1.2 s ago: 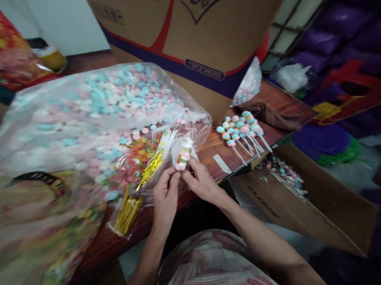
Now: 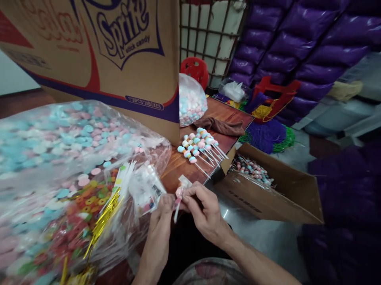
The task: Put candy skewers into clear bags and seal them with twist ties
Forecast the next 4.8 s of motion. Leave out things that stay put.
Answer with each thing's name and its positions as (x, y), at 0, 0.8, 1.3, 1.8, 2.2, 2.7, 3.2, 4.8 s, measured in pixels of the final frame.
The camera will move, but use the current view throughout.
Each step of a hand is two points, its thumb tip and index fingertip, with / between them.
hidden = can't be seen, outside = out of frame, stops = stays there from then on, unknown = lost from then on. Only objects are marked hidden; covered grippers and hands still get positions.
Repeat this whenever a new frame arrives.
bagged candy skewer: (181, 191) (248, 165) hidden hidden hidden hidden hidden hidden
small clear bag with printed label: hidden (153, 189) (152, 193) (153, 200) (171, 201) (168, 199) (163, 201) (155, 207)
left hand: (170, 198)/(175, 202) (148, 197)/(147, 186) (147, 196)/(147, 192) (146, 194)/(147, 198) (165, 200)/(178, 208) (175, 198)/(175, 194) (155, 198)/(161, 201) (145, 203)/(151, 209)
right hand: (187, 195)/(186, 205) (225, 172)/(221, 169) (163, 198)/(160, 195) (157, 204)/(155, 200) (176, 195)/(180, 198) (182, 193)/(186, 202) (176, 191)/(187, 205) (165, 204)/(169, 206)

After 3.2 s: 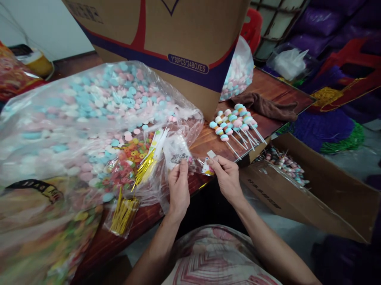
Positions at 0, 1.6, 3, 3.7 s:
small clear bag with printed label: (193, 164) (186, 167) (188, 170) (187, 180)
left hand: (187, 160)/(191, 165) (179, 162)/(182, 168) (189, 163)/(184, 164) (187, 180)/(182, 184)
right hand: (208, 158)/(216, 174) (197, 167)/(198, 170) (209, 159)/(200, 159) (198, 162)/(199, 181)

